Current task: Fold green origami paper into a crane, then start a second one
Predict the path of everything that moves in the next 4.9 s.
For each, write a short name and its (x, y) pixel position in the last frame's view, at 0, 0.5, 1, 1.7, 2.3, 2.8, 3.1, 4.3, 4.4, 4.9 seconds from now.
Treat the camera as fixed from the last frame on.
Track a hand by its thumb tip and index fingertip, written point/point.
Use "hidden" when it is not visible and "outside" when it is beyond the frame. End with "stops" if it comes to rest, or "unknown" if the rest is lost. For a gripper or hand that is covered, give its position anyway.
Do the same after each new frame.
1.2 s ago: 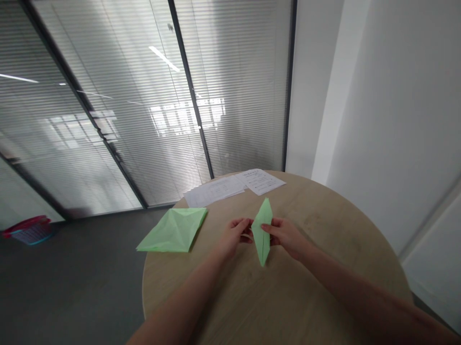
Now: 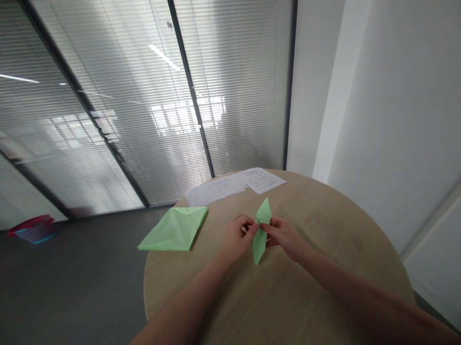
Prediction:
left hand: (256, 226)/(255, 230) (261, 225)/(252, 226) (259, 224)/(257, 230) (262, 230)/(261, 241) (257, 224)/(259, 225) (255, 223)/(253, 228) (254, 220)/(252, 224) (256, 223)/(251, 225) (258, 224)/(252, 228) (255, 224)/(255, 229)
right hand: (259, 225)/(258, 229) (259, 226)/(257, 230) (256, 236)/(256, 236) (264, 223)/(264, 225) (261, 227)/(259, 228) (262, 224)/(263, 218) (262, 227)/(263, 220) (259, 229)/(259, 224) stops

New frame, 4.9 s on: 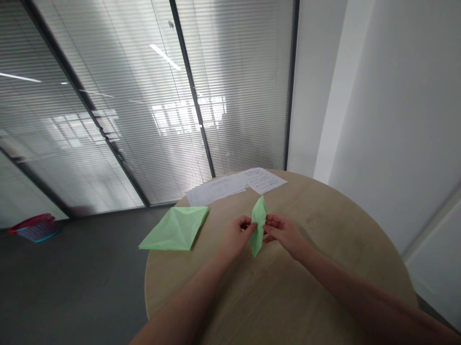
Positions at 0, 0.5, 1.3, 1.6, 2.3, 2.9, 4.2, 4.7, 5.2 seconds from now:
right hand: (261, 227)/(258, 222) (261, 226)/(261, 226) (265, 223)/(259, 220) (265, 222)/(261, 220) (266, 224)/(262, 212) (263, 227)/(261, 218) (264, 227)/(260, 211) (263, 226)/(261, 216) (265, 225)/(259, 217)

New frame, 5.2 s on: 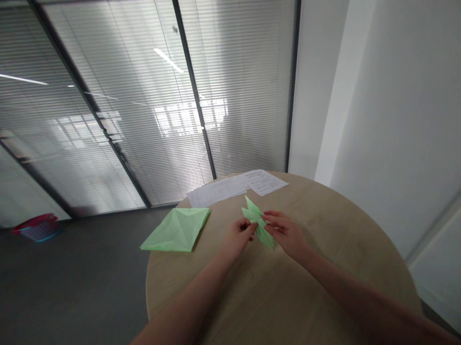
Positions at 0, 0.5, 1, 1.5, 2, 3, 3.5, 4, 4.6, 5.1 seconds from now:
left hand: (258, 224)/(254, 231) (259, 224)/(256, 231) (259, 226)/(257, 233) (259, 226)/(261, 235) (258, 225)/(259, 234) (260, 226)/(260, 231) (262, 226)/(261, 229) (262, 226)/(260, 229) (260, 224)/(262, 234) (257, 224)/(258, 219)
right hand: (267, 227)/(261, 219) (265, 227)/(264, 223) (264, 227)/(266, 228) (265, 229)/(262, 230) (264, 228)/(268, 218) (262, 228)/(266, 231) (262, 229)/(264, 228) (262, 228)/(262, 227) (262, 228)/(266, 234) (258, 236)/(256, 235)

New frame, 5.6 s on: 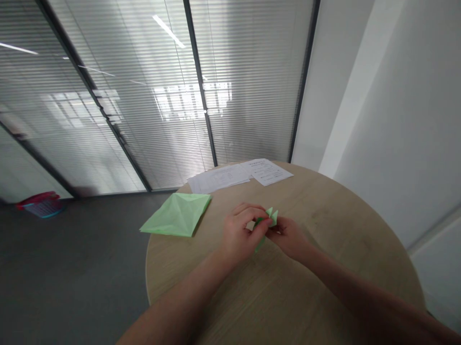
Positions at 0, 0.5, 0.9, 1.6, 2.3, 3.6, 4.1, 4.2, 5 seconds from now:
narrow folded green origami crane: (265, 225) (261, 229) (260, 233) (262, 233) (265, 232) (265, 240) (264, 242) (264, 242) (270, 241)
left hand: (269, 219)/(269, 222) (261, 212)/(262, 211) (259, 211)/(260, 213) (259, 207)/(255, 198) (263, 212)/(264, 219) (264, 212)/(264, 221) (260, 209)/(260, 221) (260, 209)/(261, 215) (272, 222)/(275, 210)
right hand: (260, 230)/(256, 230) (260, 230)/(261, 234) (258, 233)/(263, 238) (257, 226)/(262, 233) (260, 222)/(256, 227) (258, 225)/(262, 233) (256, 227)/(264, 236) (257, 227)/(263, 236) (266, 243)/(262, 246)

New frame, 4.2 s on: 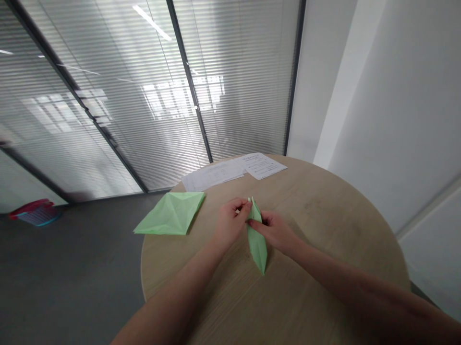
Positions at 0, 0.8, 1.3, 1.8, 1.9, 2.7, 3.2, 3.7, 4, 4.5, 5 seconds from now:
narrow folded green origami crane: (256, 236) (260, 234) (260, 236) (264, 230) (266, 229) (264, 229) (262, 231) (262, 233) (262, 233) (264, 235) (267, 236)
left hand: (252, 204)/(253, 209) (261, 216)/(263, 204) (253, 209)/(256, 205) (251, 202)/(251, 196) (253, 206)/(252, 202) (253, 206)/(253, 208) (256, 205)/(254, 207) (256, 204)/(253, 205) (255, 203)/(248, 201) (256, 204)/(249, 201) (244, 197)/(236, 196)
right hand: (249, 222)/(256, 230) (256, 237)/(254, 240) (253, 235)/(267, 241) (256, 223)/(264, 228) (257, 221)/(264, 227) (257, 215)/(260, 225) (255, 217)/(259, 227) (254, 217)/(256, 224) (254, 217)/(257, 224) (256, 213)/(259, 225) (254, 217)/(260, 228)

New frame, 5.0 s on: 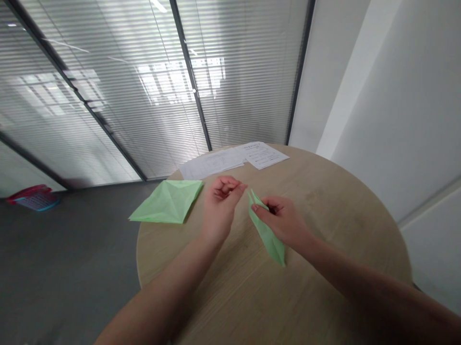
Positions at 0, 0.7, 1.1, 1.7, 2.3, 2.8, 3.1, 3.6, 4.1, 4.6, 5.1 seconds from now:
narrow folded green origami crane: (266, 227) (271, 215) (263, 212) (254, 206) (256, 206) (260, 215) (262, 220) (250, 200) (254, 200) (258, 202) (255, 204)
left hand: (243, 185)/(234, 185) (264, 207)/(265, 213) (258, 204)/(256, 213) (256, 202)/(255, 207) (261, 205)/(260, 212) (265, 217)/(258, 224) (267, 222)/(259, 228) (254, 197)/(256, 204) (251, 195)/(245, 193) (252, 200)/(256, 194) (253, 199)/(255, 199)
right hand: (253, 207)/(259, 219) (265, 192)/(267, 203) (261, 196)/(257, 198) (255, 201)/(257, 207) (259, 201)/(258, 205) (266, 191)/(267, 196) (276, 184)/(277, 186) (264, 195)/(266, 190) (259, 200)/(263, 200) (264, 196)/(258, 193) (261, 201)/(255, 196)

